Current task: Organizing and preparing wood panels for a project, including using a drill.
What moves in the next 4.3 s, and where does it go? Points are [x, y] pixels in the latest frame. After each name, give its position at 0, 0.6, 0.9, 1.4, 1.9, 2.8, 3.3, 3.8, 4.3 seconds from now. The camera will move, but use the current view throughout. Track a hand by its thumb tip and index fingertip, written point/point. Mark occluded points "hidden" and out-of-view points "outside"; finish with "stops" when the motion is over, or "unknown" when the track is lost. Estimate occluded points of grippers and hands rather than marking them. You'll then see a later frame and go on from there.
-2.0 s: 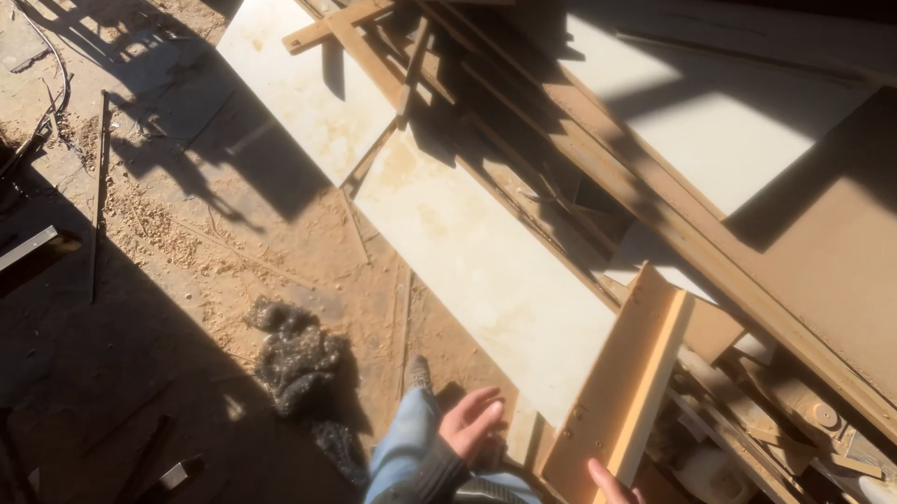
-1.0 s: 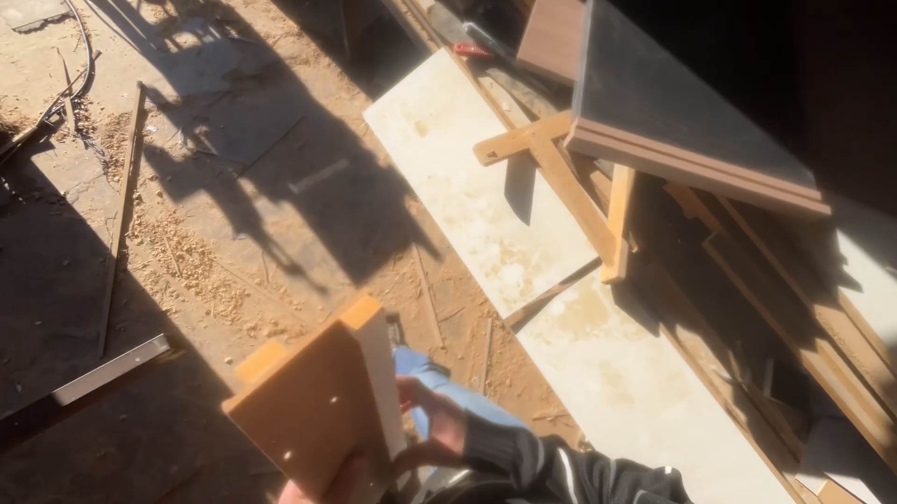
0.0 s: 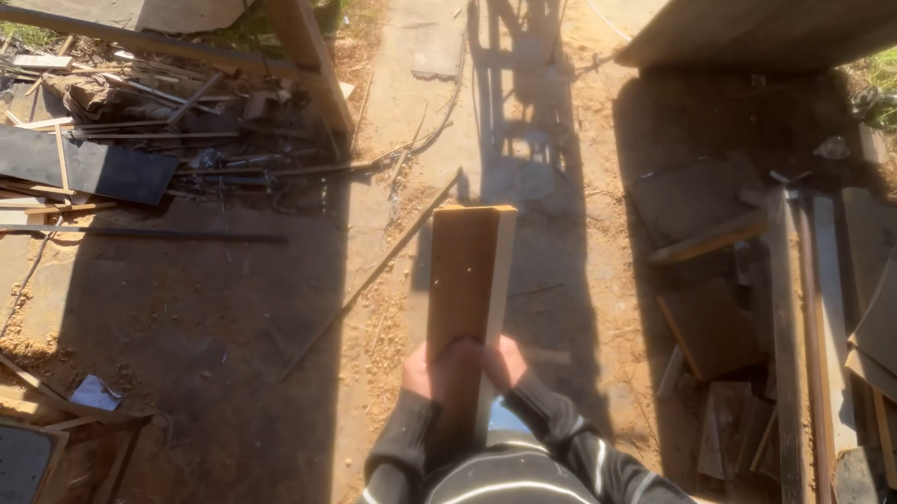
wooden drilling jig with white rail: [467, 308] [442, 41] outside outside outside outside outside outside outside
left hand: [464, 341]/[468, 335] [447, 58]/[443, 62] outside outside outside outside outside outside unknown
right hand: [469, 343]/[462, 341] [449, 66]/[445, 73] outside outside outside outside outside outside outside

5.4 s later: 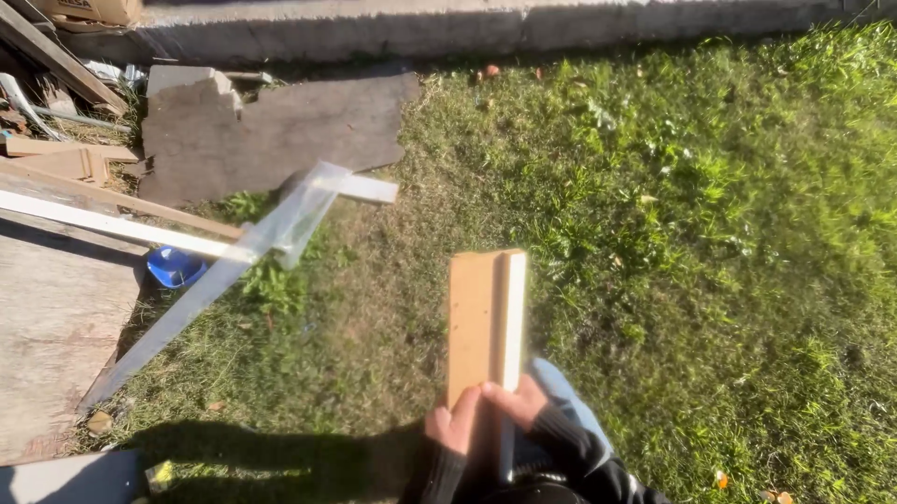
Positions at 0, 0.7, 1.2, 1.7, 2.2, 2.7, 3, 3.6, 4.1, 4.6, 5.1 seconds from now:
wooden drilling jig with white rail: [484, 357] [454, 87] outside outside outside outside outside outside outside outside outside
left hand: [472, 388]/[469, 385] [447, 98]/[445, 97] outside/[419, 15] outside outside outside outside outside outside outside outside
right hand: [486, 385]/[485, 376] [456, 89]/[456, 109] outside/[449, 14] outside outside outside outside outside outside outside outside

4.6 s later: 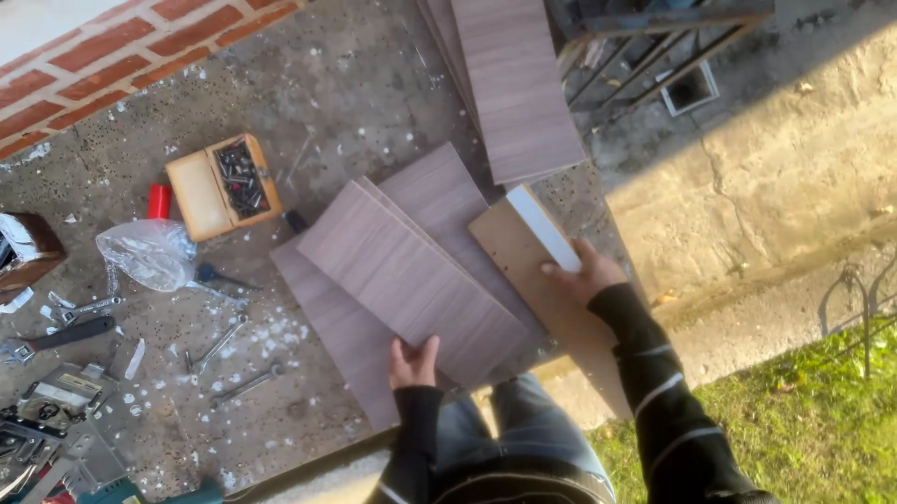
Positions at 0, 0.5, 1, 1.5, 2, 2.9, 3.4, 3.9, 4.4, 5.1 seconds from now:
wooden drilling jig with white rail: [556, 291] [551, 268] [560, 274] [560, 274] [560, 274] [560, 274] [560, 274] [560, 274] [552, 284] [615, 296]
short narrow wood-grain panel: [413, 283] [415, 280] [408, 274] [354, 287] [347, 206] [311, 86] [305, 72] [310, 87] stops
stack of long narrow wood-grain panels: hidden hidden hidden hidden hidden [329, 124] [319, 103] stops
left hand: [434, 340]/[409, 334] [436, 331]/[411, 329] [437, 332]/[417, 325] [365, 338]/[352, 329] [353, 249]/[337, 243] [328, 177]/[323, 180] [324, 161]/[304, 158] [401, 223]/[384, 214] [453, 245]/[458, 246] [484, 253]/[484, 250]
right hand: [548, 269]/[578, 245] [524, 251]/[548, 225] [457, 316]/[485, 274] [409, 347]/[432, 307] [394, 302]/[424, 244] [349, 180]/[381, 134] [361, 175]/[380, 139] [489, 217]/[490, 204] [549, 267]/[568, 252] [617, 280]/[635, 271]

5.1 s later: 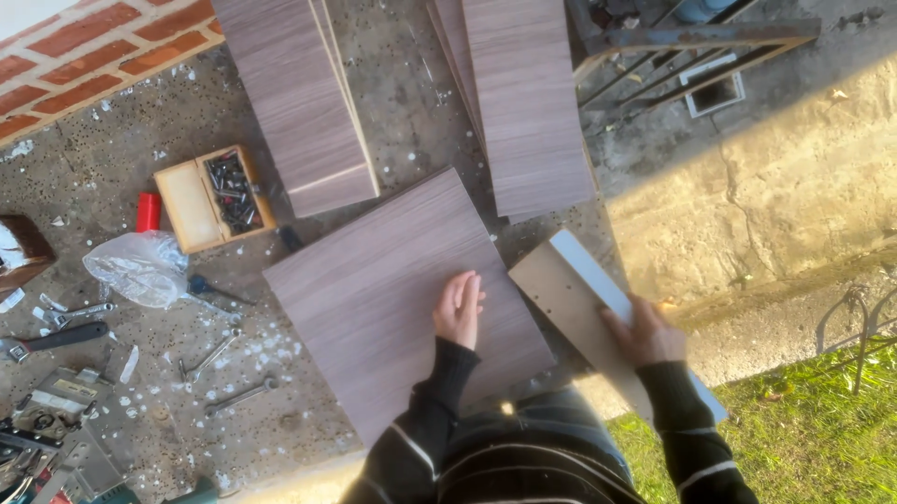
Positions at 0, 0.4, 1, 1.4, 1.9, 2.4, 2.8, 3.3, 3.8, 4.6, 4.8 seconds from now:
wooden drilling jig with white rail: [605, 325] [559, 312] [290, 350] [238, 376] stops
short narrow wood-grain panel: [528, 105] [528, 105] [528, 105] [528, 105] [528, 105] [514, 94] [514, 96] [515, 105] [514, 110] [510, 102] [510, 102]
left hand: [473, 280]/[474, 273] [467, 299]/[465, 286] [261, 374]/[282, 383] [223, 392]/[230, 400] [360, 277]/[335, 264] [536, 223]/[497, 196] [527, 220]/[499, 203] [527, 227]/[502, 202] [518, 231]/[507, 215] [437, 224]/[407, 211] [334, 211]/[279, 197]
right hand: [609, 312]/[629, 301] [568, 304]/[590, 284] [368, 391]/[363, 361] [389, 342]/[392, 322] [555, 214]/[589, 194] [563, 212]/[593, 144] [577, 201]/[592, 146] [572, 212]/[589, 161] [584, 202]/[585, 161] [492, 217]/[505, 161] [394, 206]/[398, 147]

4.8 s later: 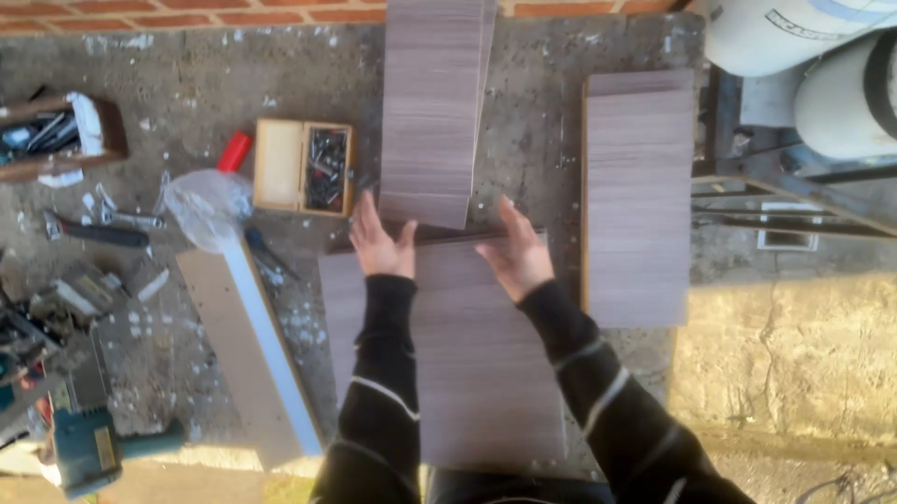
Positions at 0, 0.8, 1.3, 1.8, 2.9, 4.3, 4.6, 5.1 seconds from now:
short narrow wood-grain panel: [432, 91] [433, 104] [437, 137] [598, 204] [634, 347] [659, 412] [635, 367] [632, 377]
long narrow wood-grain panel: hidden hidden hidden hidden [639, 167] [650, 156] [645, 136] [641, 121]
left hand: [415, 229]/[372, 197] [393, 224]/[378, 200] [400, 225]/[387, 217] [563, 288]/[556, 263] [616, 444]/[593, 415] [621, 266]/[639, 213] [619, 234]/[635, 177] [593, 219]/[572, 201]
right hand: [481, 252]/[510, 199] [459, 226]/[471, 203] [472, 214]/[491, 212] [627, 297]/[641, 278] [684, 372]/[674, 376] [703, 425]/[702, 440] [680, 389]/[678, 405] [677, 236]/[705, 217]

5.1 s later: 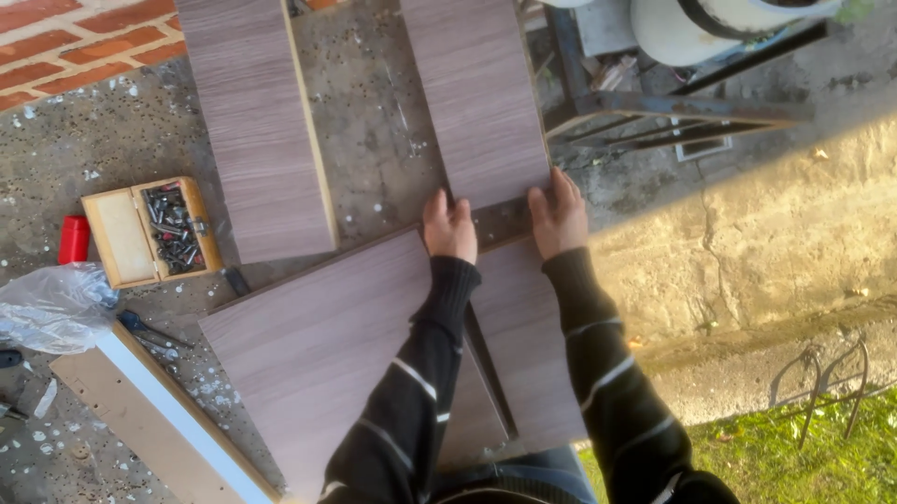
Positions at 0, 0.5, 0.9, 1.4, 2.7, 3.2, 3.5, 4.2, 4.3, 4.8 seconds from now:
long narrow wood-grain panel: [476, 87] [477, 92] [493, 181] [527, 426] [359, 455] [365, 439] [366, 443] [343, 489] [347, 475] [362, 477]
long narrow wood-grain panel: hidden hidden hidden [445, 485] [251, 497] [288, 461] [291, 453] stops
left hand: [461, 200]/[440, 187] [469, 204]/[458, 200] [475, 269]/[469, 248] outside/[437, 466] [272, 479]/[255, 452] [295, 492]/[274, 473] outside/[286, 495] outside outside/[234, 498] outside/[257, 493]
right hand: [538, 196]/[561, 169] [557, 179]/[557, 172] [582, 303]/[579, 257] [653, 321]/[611, 302] [451, 384]/[462, 347] [479, 416]/[489, 374] [486, 454]/[502, 412] [479, 467]/[491, 427] [482, 453]/[488, 420] [479, 421]/[483, 400]

